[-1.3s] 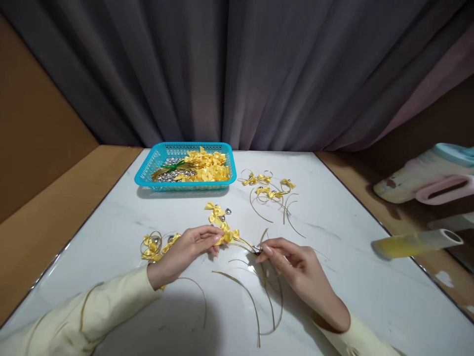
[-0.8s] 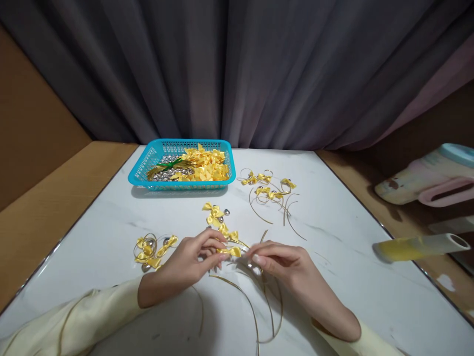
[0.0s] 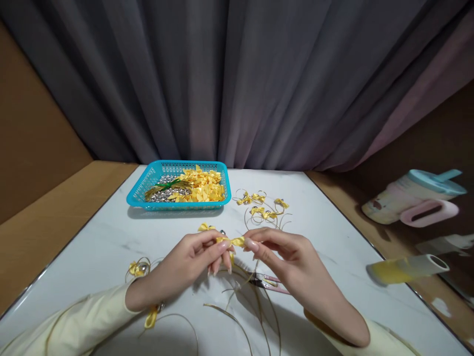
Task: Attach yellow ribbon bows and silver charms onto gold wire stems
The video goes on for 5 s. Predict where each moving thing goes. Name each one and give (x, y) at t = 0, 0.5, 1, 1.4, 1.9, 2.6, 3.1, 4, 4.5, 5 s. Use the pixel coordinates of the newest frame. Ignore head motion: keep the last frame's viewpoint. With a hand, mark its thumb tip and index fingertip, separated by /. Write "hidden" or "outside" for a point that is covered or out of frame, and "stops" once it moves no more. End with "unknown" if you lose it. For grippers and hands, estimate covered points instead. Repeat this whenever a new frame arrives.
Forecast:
yellow ribbon bow: (233, 241) (229, 239) (229, 241) (230, 243) (229, 244) (229, 243) (229, 245) (233, 250) (241, 269) (241, 252)
gold wire stem: (250, 275) (251, 309) (249, 309) (251, 308) (251, 309) (250, 309) (251, 312) (255, 279) (257, 264) (253, 261)
left hand: (231, 242)/(231, 265) (226, 235)/(231, 256) (227, 238)/(229, 260) (227, 240)/(228, 262) (228, 240)/(226, 263) (228, 240)/(225, 266) (229, 243)/(225, 269) (234, 249)/(223, 274) (237, 269)/(232, 292) (238, 261)/(235, 240)
right hand: (249, 241)/(245, 252) (249, 262)/(243, 279) (245, 262)/(241, 282) (247, 263)/(240, 281) (247, 264)/(241, 286) (249, 268)/(243, 291) (247, 267)/(243, 288) (240, 265)/(238, 281) (244, 241)/(250, 250) (242, 235)/(254, 224)

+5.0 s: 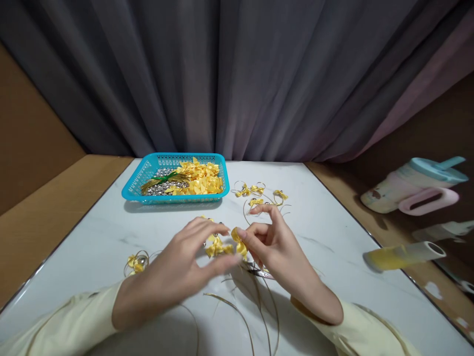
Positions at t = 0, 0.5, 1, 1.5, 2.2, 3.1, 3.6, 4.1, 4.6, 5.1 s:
yellow ribbon bow: (239, 243) (232, 255) (234, 254) (227, 244) (234, 246) (245, 297) (238, 290) (249, 329) (241, 319) (240, 319)
gold wire stem: (251, 252) (247, 249) (243, 246) hidden hidden (264, 245) (244, 253) (258, 294) (233, 259) (223, 275)
left hand: (236, 251)/(233, 231) (236, 255)/(237, 272) (235, 250)/(238, 279) (234, 242)/(228, 267) (239, 245)/(245, 264) (251, 294)/(253, 314) (241, 287)/(243, 310) (244, 331)/outside (238, 320)/(234, 344) (233, 324)/(235, 344)
right hand: (240, 227)/(252, 215) (239, 242)/(244, 228) (244, 220)/(250, 219) (230, 232)/(229, 245) (240, 228)/(246, 243) (278, 186)/(284, 194) (245, 220)/(254, 259) (260, 240)/(255, 256) (230, 215)/(238, 219) (212, 233)/(206, 240)

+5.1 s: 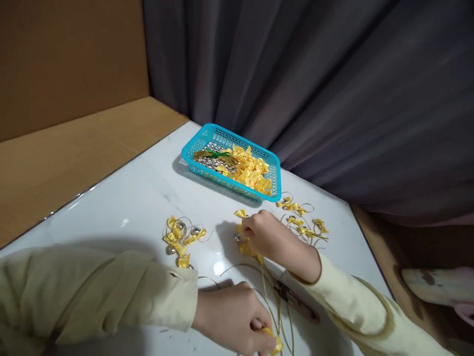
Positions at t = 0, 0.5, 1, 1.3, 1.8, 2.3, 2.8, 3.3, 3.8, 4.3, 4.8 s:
yellow ribbon bow: (273, 342) (273, 339) (273, 338) (275, 334) (284, 327) (321, 287) (358, 317) (357, 329) (353, 326) (346, 334) (350, 340)
gold wire stem: (264, 287) (260, 285) (267, 286) (272, 287) outside outside outside outside outside outside outside
silver bell charm: (238, 238) (235, 236) (232, 234) hidden hidden hidden outside outside outside outside outside
left hand: (264, 342)/outside (261, 339)/outside (261, 339)/outside (270, 337)/outside (296, 329)/(276, 334) (318, 294)/(310, 291) (366, 319)/(332, 322) (362, 330)/(336, 338) (355, 323)/(334, 337) (339, 338)/(333, 345) (327, 344)/outside
right hand: (258, 236)/(255, 242) (248, 242)/(240, 239) (237, 243)/(232, 243) (264, 224)/(269, 229) unknown

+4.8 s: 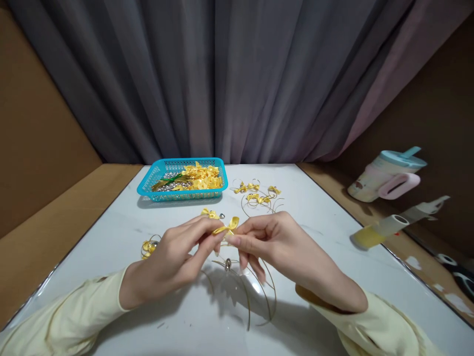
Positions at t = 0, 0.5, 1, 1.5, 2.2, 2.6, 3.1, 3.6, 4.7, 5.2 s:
yellow ribbon bow: (228, 227) (228, 229) (236, 246) (259, 312) (238, 249) (233, 241) (221, 227) (223, 228) (224, 221) (228, 224)
gold wire stem: (230, 251) (229, 247) (238, 257) (247, 267) (242, 227) (245, 218) (244, 255) (242, 256) hidden (256, 275)
silver bell charm: (228, 264) (226, 257) hidden hidden (239, 267) (238, 251) (230, 232) (232, 234) (226, 230) (225, 237)
left hand: (218, 237)/(226, 237) (219, 239)/(227, 241) (226, 247)/(234, 254) (231, 296)/(253, 304) (231, 250)/(239, 261) (228, 247)/(234, 260) (222, 229)/(224, 241) (219, 235)/(223, 239) (219, 224)/(222, 234) (222, 224)/(221, 238)
right hand: (229, 242)/(231, 256) (229, 234)/(237, 235) (229, 233)/(230, 214) (237, 226)/(237, 208) (242, 197)/(236, 198) (248, 191)/(245, 192) (240, 241)/(232, 231) (240, 238)/(234, 237) (236, 260)/(220, 241) (224, 246)/(217, 232)

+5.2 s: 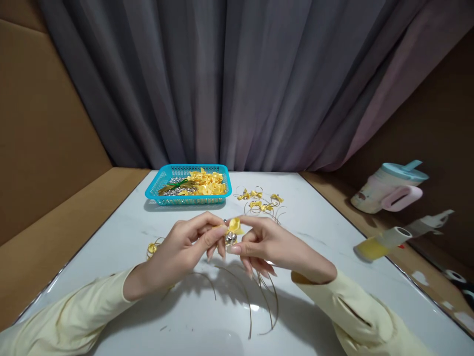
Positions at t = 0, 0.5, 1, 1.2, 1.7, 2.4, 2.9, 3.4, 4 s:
yellow ribbon bow: (233, 227) (236, 248) (220, 232) (222, 234) (227, 244) (225, 248) (228, 253) (230, 255) (230, 260)
gold wire stem: (259, 277) (260, 276) (255, 275) (254, 272) (250, 263) (240, 252) (243, 258) (244, 258) hidden
silver bell charm: (230, 239) (232, 258) (228, 237) (230, 230) (231, 237) hidden hidden hidden hidden
pink-handled thread snips: (272, 259) (272, 259) (272, 259) (272, 259) (272, 259) (266, 250) (299, 244) (274, 222) (249, 261)
left hand: (228, 227)/(226, 240) (229, 239)/(227, 256) (227, 224)/(225, 229) (222, 209)/(222, 229) (225, 227)/(225, 238) (224, 235)/(230, 236) (223, 241)/(228, 249) (226, 243)/(230, 245) (225, 248)/(230, 255)
right hand: (229, 248)/(222, 236) (234, 247)/(239, 264) (232, 243)/(226, 242) (230, 237)/(226, 242) (231, 240)/(231, 236) (278, 256)/(274, 259) (299, 248)/(298, 244) (255, 225)/(263, 237) (249, 261)/(239, 260)

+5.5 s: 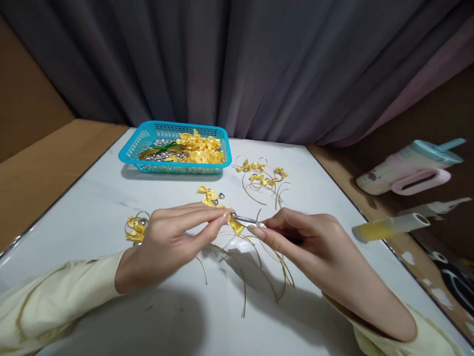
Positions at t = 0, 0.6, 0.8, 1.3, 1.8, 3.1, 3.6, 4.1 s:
right hand: (258, 228)/(267, 244) (252, 231)/(261, 245) (251, 234)/(258, 246) (247, 235)/(256, 243) (248, 237)/(258, 242) (245, 237)/(250, 242) (244, 233)/(250, 239) (245, 233)/(251, 235)

